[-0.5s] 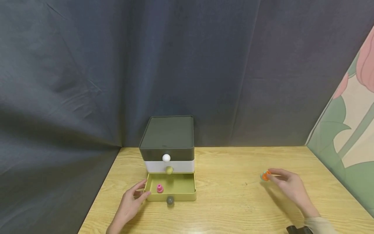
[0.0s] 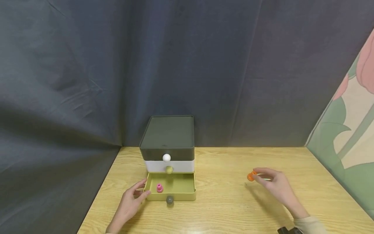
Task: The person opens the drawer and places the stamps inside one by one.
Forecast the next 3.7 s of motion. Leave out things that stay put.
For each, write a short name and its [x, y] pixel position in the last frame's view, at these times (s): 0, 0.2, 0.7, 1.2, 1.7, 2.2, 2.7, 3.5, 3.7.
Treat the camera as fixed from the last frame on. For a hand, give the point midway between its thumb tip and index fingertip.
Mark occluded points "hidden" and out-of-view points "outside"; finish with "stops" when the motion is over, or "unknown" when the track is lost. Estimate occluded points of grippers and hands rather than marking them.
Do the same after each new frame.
orange stamp: [251, 176] [244, 176] [231, 177] [218, 179] [209, 181] [203, 181] [197, 182] [181, 186] [177, 187]
right hand: [257, 173] [250, 173] [235, 174] [223, 177] [213, 178] [208, 179] [202, 180] [185, 184] [181, 185]

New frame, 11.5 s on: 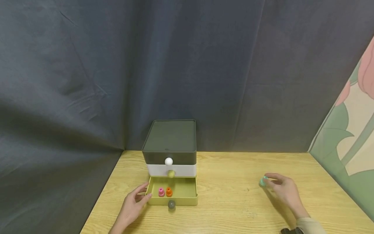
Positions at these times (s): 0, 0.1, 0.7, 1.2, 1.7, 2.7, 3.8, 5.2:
teal stamp: [263, 181] [263, 181] [259, 181] [256, 182] [251, 182] [240, 182] [220, 183] [196, 186]
right hand: [269, 177] [268, 177] [263, 178] [260, 178] [255, 179] [243, 180] [224, 181] [198, 184]

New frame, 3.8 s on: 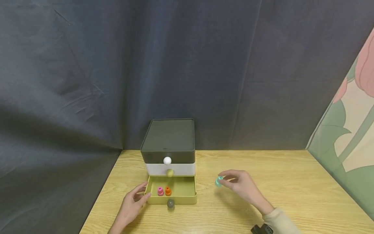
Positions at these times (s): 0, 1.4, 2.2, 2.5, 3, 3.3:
teal stamp: [219, 181] [195, 185] [183, 188] [180, 189] [176, 190] [176, 190]
right hand: [223, 179] [197, 183] [187, 186] [183, 187] [180, 189] [179, 190]

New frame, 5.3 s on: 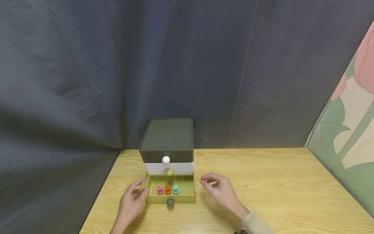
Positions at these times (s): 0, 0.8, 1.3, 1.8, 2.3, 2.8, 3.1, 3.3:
yellow-green drawer with dark knob: [171, 190] [171, 190] [171, 190] [171, 187] [170, 183] [171, 181] stops
left hand: [150, 184] [176, 209] [176, 207] [176, 202] [175, 194] [176, 189] [176, 187] [176, 186]
right hand: [205, 181] [240, 183] [248, 187] [249, 188] [249, 190] stops

